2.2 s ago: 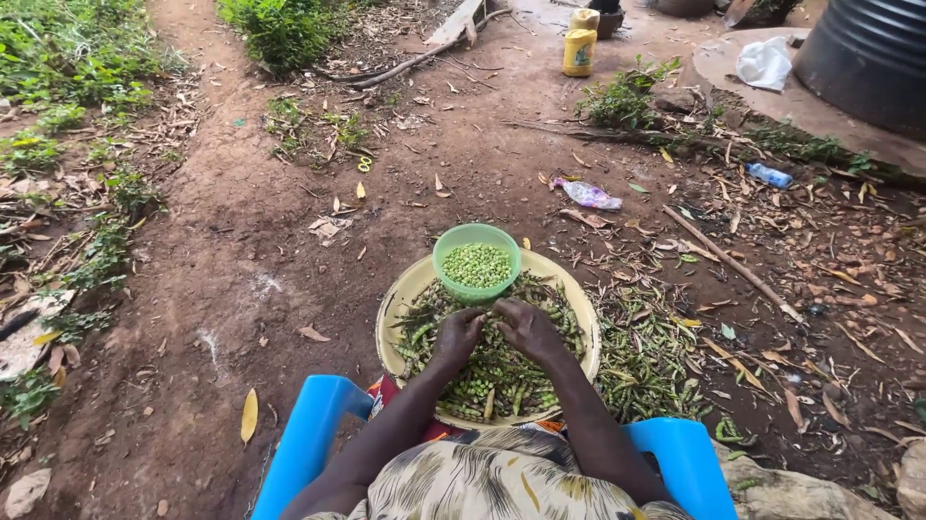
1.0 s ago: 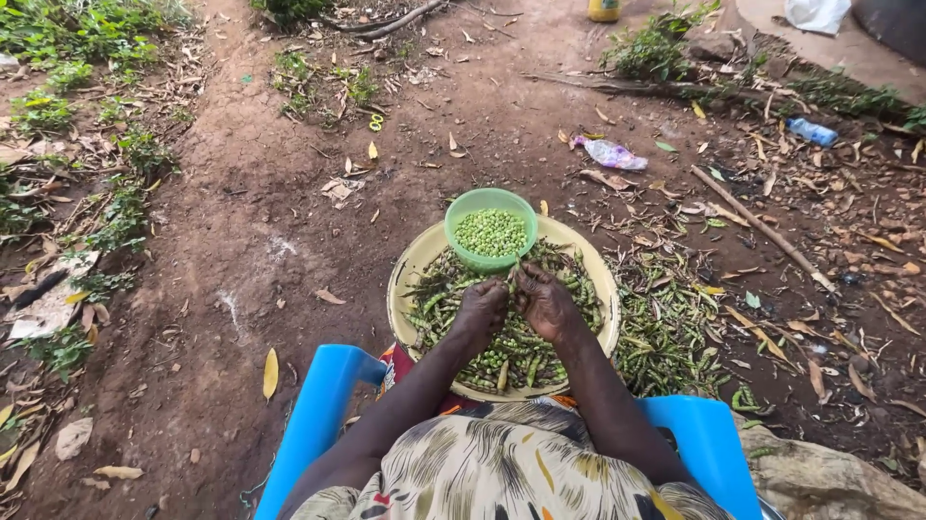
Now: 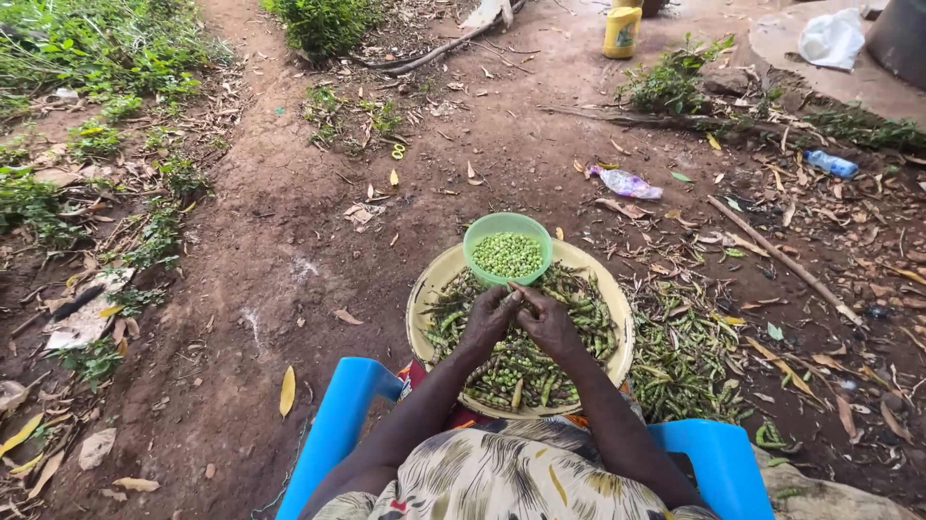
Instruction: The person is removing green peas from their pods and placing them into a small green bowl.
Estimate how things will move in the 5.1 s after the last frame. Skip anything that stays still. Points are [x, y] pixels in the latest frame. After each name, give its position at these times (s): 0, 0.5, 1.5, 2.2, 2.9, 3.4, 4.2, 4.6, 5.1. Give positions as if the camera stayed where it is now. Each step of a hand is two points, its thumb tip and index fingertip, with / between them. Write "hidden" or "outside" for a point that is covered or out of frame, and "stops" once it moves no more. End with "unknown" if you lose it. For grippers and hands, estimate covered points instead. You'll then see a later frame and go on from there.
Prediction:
green pea pod: [512, 290] [506, 290] [522, 310] [515, 306] hidden hidden hidden hidden hidden
long green pea pod: hidden hidden hidden hidden hidden [501, 299] [540, 296] [537, 283] [535, 286]
left hand: [516, 296]/[522, 296] [501, 289]/[515, 301] [519, 308]/[526, 314] [473, 289]/[488, 297] [483, 292]/[490, 299] [482, 290]/[495, 305] [522, 315]/[527, 327] stops
right hand: [521, 313]/[510, 283] [517, 312]/[509, 283] [526, 298]/[522, 295] [526, 319]/[522, 315] [519, 310]/[511, 300] [523, 315]/[510, 298] [547, 279]/[544, 283] [527, 293]/[526, 293] [529, 292]/[530, 289]

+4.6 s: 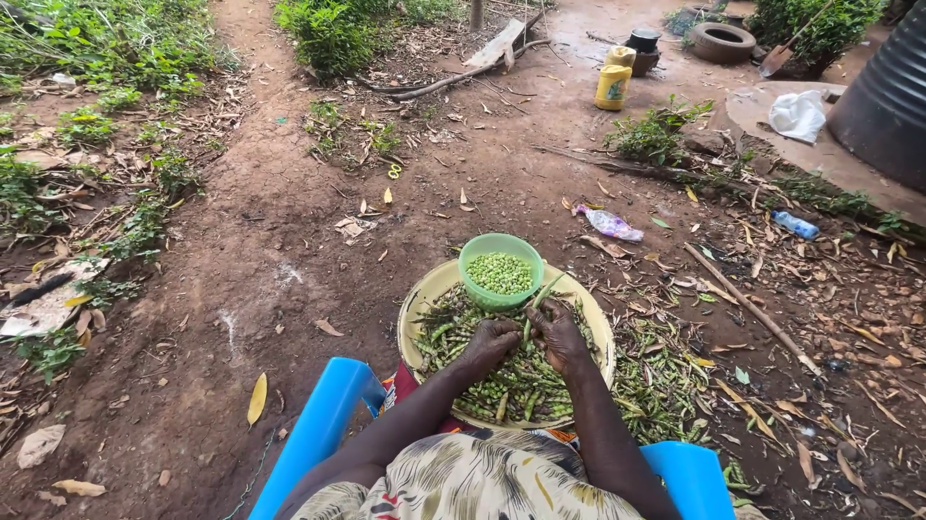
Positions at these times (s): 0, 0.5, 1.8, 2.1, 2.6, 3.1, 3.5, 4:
long green pea pod: [538, 300] [536, 303] [523, 301] [524, 299] [530, 299] [517, 298] [533, 298] [490, 313]
left hand: [521, 335]/[521, 347] [521, 333]/[522, 344] [506, 318]/[505, 326] [510, 316]/[515, 326] [510, 316]/[516, 319] [509, 317]/[518, 319] [506, 314]/[511, 327] [510, 317]/[513, 328]
right hand: [528, 310]/[527, 309] [530, 309]/[531, 306] [518, 318]/[514, 311] [517, 317]/[516, 308] [524, 314]/[522, 305] [516, 315]/[515, 304] [530, 310]/[530, 294] [514, 330]/[506, 315]

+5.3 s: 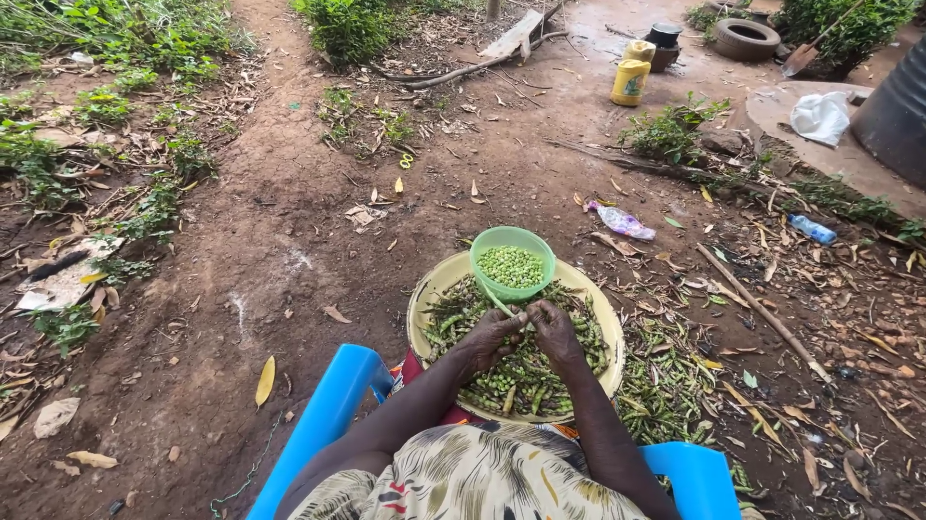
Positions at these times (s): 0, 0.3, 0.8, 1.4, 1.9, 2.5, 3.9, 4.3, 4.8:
long green pea pod: [502, 306] [523, 308] [508, 306] [517, 307] [507, 308] [510, 306] [516, 304] [520, 306] [528, 310]

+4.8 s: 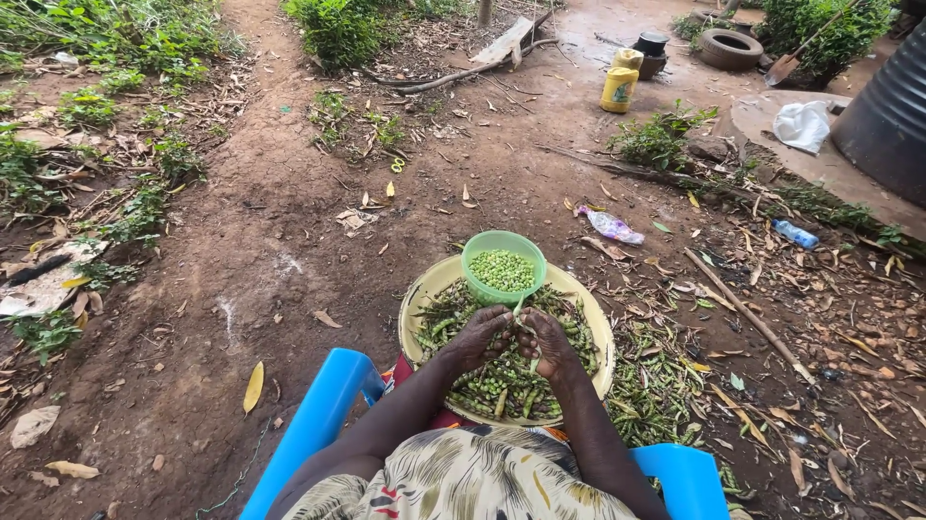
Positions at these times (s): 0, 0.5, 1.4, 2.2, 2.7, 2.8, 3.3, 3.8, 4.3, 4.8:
long green pea pod: [518, 315] [523, 321] [522, 317] [518, 324] [523, 329] [523, 327] [520, 320] [520, 317] [521, 322] [543, 313]
left hand: [511, 314]/[513, 323] [516, 320]/[516, 331] [519, 317]/[519, 331] [502, 305]/[509, 320] [522, 329]/[518, 335] [522, 329]/[522, 333] [518, 322]/[517, 327] [515, 308]/[518, 315] [517, 324]/[518, 324] [511, 321]/[512, 323]
right hand: [524, 315]/[520, 314] [528, 311]/[526, 310] [526, 313]/[523, 310] [535, 313]/[531, 311] [527, 318]/[524, 320] [526, 316]/[523, 318] [523, 314]/[520, 313] [524, 316]/[524, 307] [522, 319]/[522, 314] [575, 298]/[571, 293]

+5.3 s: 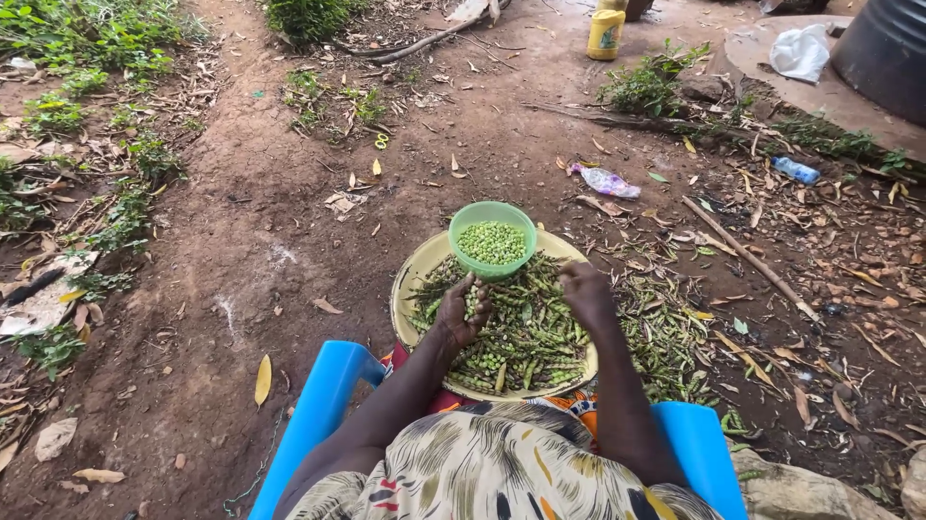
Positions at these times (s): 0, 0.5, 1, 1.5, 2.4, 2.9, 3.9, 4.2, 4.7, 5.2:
handful of shelled peas: [473, 300] [473, 300] [451, 255] hidden hidden hidden hidden hidden hidden hidden
green pea pod: hidden hidden hidden hidden [516, 299] [509, 295] [490, 281] [489, 282] [484, 290] [498, 297]
left hand: [470, 271]/[477, 284] [462, 267]/[477, 284] [429, 228]/[450, 232] [466, 205]/[481, 207] [511, 309]/[512, 317] [505, 304]/[501, 309] [489, 286]/[497, 297] [491, 288]/[496, 295] [486, 293]/[495, 293] [499, 297]/[505, 306]
right hand: [553, 283]/[548, 277] [522, 316]/[516, 296] [525, 298]/[524, 287] [522, 299]/[521, 290] [517, 284]/[513, 287] [508, 293]/[504, 289] [507, 304]/[493, 280] [497, 312]/[487, 276] [488, 307]/[483, 287] [504, 293]/[500, 292]

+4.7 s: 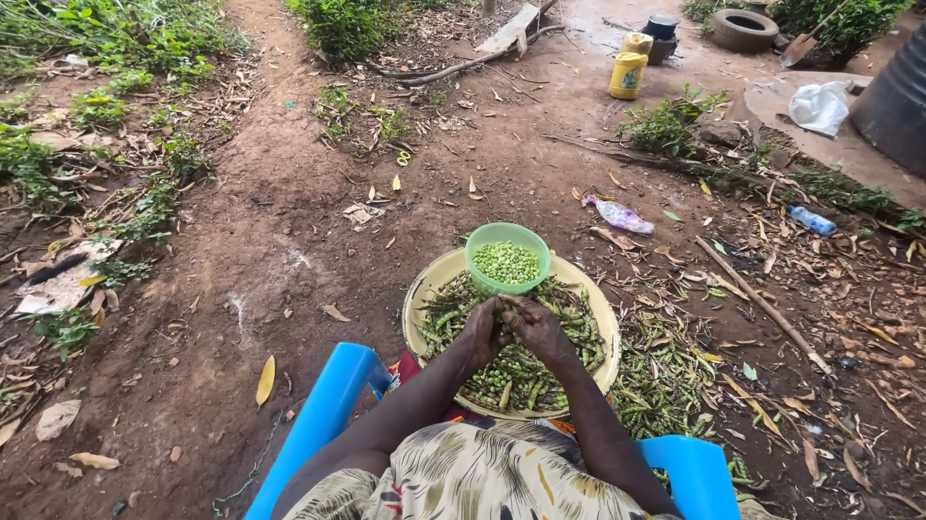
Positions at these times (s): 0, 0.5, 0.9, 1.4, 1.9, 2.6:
green pea pod: [502, 300] [515, 309] [520, 310] [523, 311] [546, 315] hidden
left hand: [503, 304]/[512, 305] [515, 310]/[521, 318] [521, 315]/[525, 316] [519, 317]/[523, 329] [488, 285]/[492, 299] [509, 308]/[515, 312]
right hand: [506, 317]/[501, 297] [521, 305]/[518, 303] [525, 304]/[518, 303] [529, 302]/[524, 304] [531, 315]/[538, 321] [511, 349]/[506, 336]

